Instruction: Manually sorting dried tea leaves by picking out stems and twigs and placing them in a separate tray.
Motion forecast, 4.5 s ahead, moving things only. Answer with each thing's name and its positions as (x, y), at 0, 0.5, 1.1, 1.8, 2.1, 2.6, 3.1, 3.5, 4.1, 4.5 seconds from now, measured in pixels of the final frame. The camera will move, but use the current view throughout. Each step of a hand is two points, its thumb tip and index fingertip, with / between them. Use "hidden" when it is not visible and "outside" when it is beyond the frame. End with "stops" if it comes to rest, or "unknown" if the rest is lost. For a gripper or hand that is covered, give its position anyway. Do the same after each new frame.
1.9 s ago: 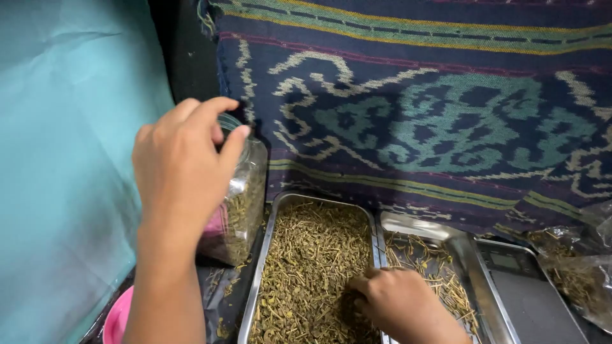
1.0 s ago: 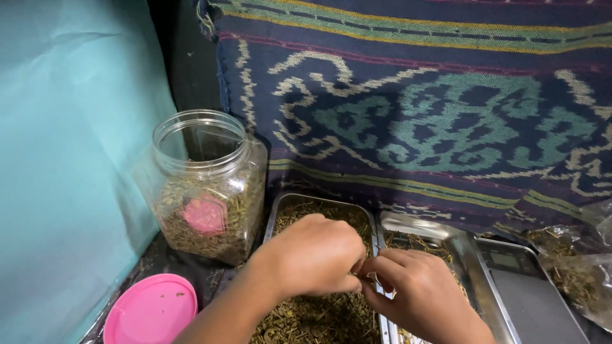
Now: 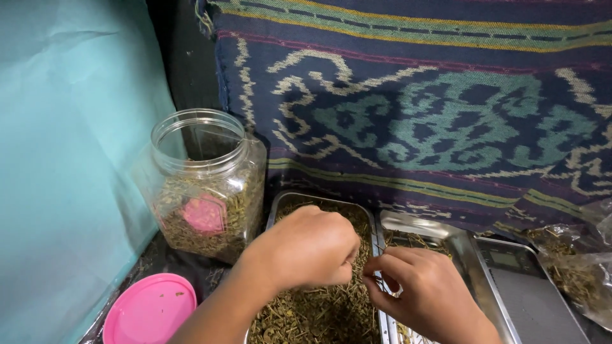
thin dark tea twig: (373, 277) (388, 267) hidden hidden hidden hidden hidden hidden hidden hidden
thin tan tea stem: hidden hidden hidden hidden hidden (366, 270) (363, 266) (360, 262) (406, 257) hidden
left hand: (336, 261)/(320, 268) (328, 251)/(334, 255) (335, 256)/(332, 244) (339, 259)/(328, 247) (341, 261)/(324, 254) (354, 291)/(357, 272) (358, 264)/(349, 262) (350, 260)/(343, 263) (332, 254)/(314, 268) (375, 278)/(359, 276)
right hand: (371, 275)/(370, 276) (386, 272)/(385, 269) (373, 293)/(366, 276) (356, 306)/(358, 304) (360, 317)/(357, 309) (368, 273)/(369, 268) (362, 272)/(369, 262) (369, 266)/(367, 259) (406, 265)/(409, 260) (378, 284)/(380, 280)

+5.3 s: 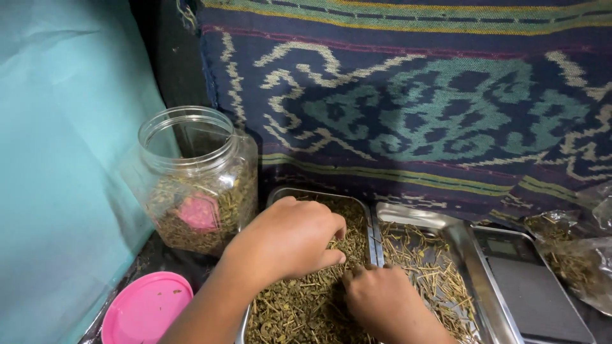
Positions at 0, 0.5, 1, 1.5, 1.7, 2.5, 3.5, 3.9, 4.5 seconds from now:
left hand: (341, 262)/(329, 248) (334, 255)/(324, 253) (341, 258)/(319, 258) (337, 255)/(316, 254) (338, 258)/(318, 254) (335, 252)/(327, 240) (319, 251)/(307, 247) (313, 254)/(295, 249) (310, 238)/(341, 244)
right hand: (351, 288)/(354, 282) (347, 286)/(350, 286) (408, 268)/(403, 251) (398, 296)/(391, 259) (380, 292)/(373, 263) (374, 295)/(361, 270) (348, 282)/(352, 279) (411, 267)/(414, 249) (381, 284)/(383, 263)

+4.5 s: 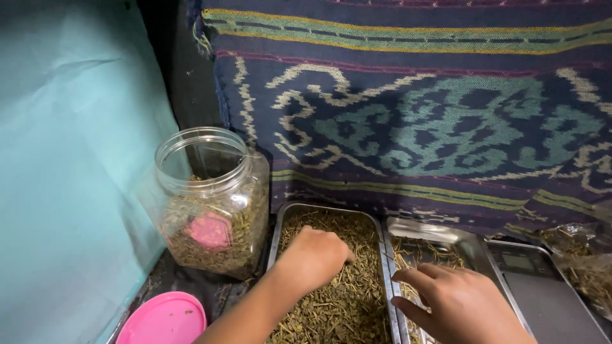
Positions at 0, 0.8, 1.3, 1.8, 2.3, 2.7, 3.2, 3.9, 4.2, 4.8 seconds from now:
pale tea stem: hidden (370, 283) (370, 284) (367, 278) (435, 249) hidden hidden hidden hidden hidden
left hand: (321, 254)/(353, 260) (365, 277)/(355, 279) (341, 270)/(324, 284) (363, 290)/(346, 281) (327, 275)/(314, 267) (321, 259)/(323, 275) (322, 263)/(323, 281) (347, 258)/(334, 272) (363, 230)/(363, 229) (214, 135)/(213, 136)
right hand: (394, 302)/(395, 280) (372, 294)/(383, 293) (379, 292)/(381, 288) (379, 287)/(384, 282) (439, 268)/(446, 247) (401, 290)/(405, 272) (395, 296)/(400, 273) (389, 299)/(393, 277) (381, 308)/(380, 283) outside/(345, 314)

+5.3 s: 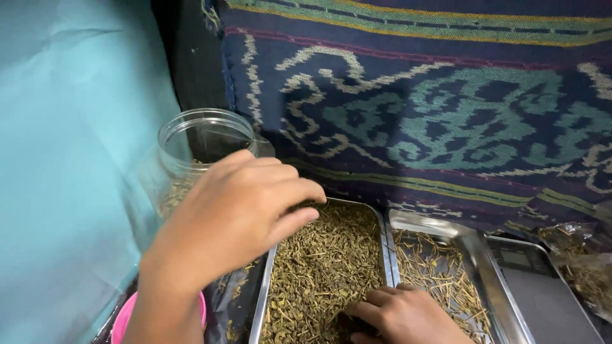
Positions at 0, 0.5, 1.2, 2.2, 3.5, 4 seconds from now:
left hand: (316, 219)/(317, 203) (328, 249)/(325, 262) (349, 263)/(345, 270) (335, 262)/(348, 233) stops
right hand: (349, 339)/(345, 307) (362, 324)/(356, 300) (367, 316)/(363, 290) (373, 325)/(371, 306) (373, 335)/(347, 301) (386, 303)/(368, 276)

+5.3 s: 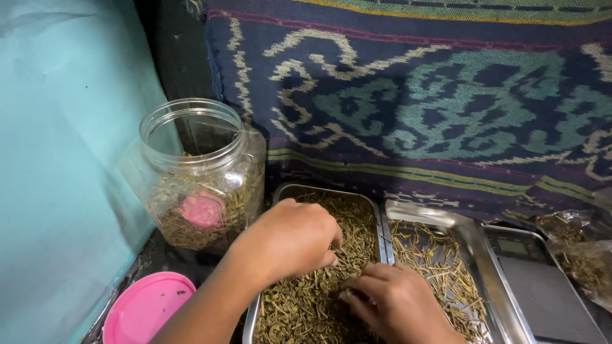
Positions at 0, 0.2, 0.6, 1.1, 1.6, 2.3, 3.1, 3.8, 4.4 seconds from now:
dried olive tea leaf: hidden hidden hidden hidden hidden hidden hidden (330, 209) (237, 131)
left hand: (335, 262)/(333, 251) (338, 281)/(341, 264) (334, 272)/(335, 256) (323, 257)/(327, 246) (326, 258)/(327, 246) (294, 265)/(292, 282) (280, 285)/(278, 301) (324, 219)/(320, 209) (231, 141)/(221, 134)
right hand: (343, 296)/(344, 289) (353, 288)/(346, 284) (366, 280)/(357, 248) (363, 333)/(362, 287) (338, 305)/(342, 287) (357, 311)/(353, 282) (356, 316)/(353, 284) (356, 302)/(356, 275) (361, 293)/(360, 262)

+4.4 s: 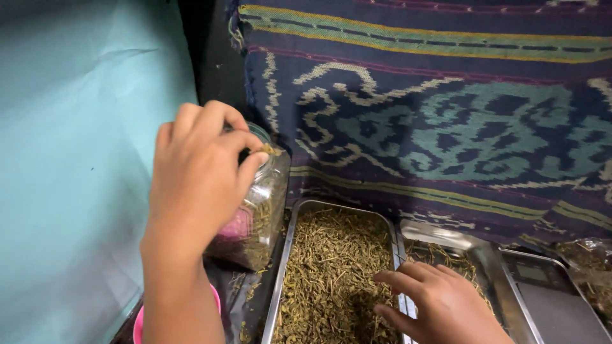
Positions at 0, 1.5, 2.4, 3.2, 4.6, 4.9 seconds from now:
left hand: (264, 159)/(256, 152) (385, 278)/(438, 248) (335, 247)/(321, 261) (308, 229)/(311, 247) (323, 168)/(322, 174) (240, 143)/(239, 131)
right hand: (377, 309)/(376, 278) (490, 268)/(488, 234) (353, 316)/(352, 289) (339, 286)/(345, 287) (379, 305)/(376, 272) (362, 316)/(359, 283)

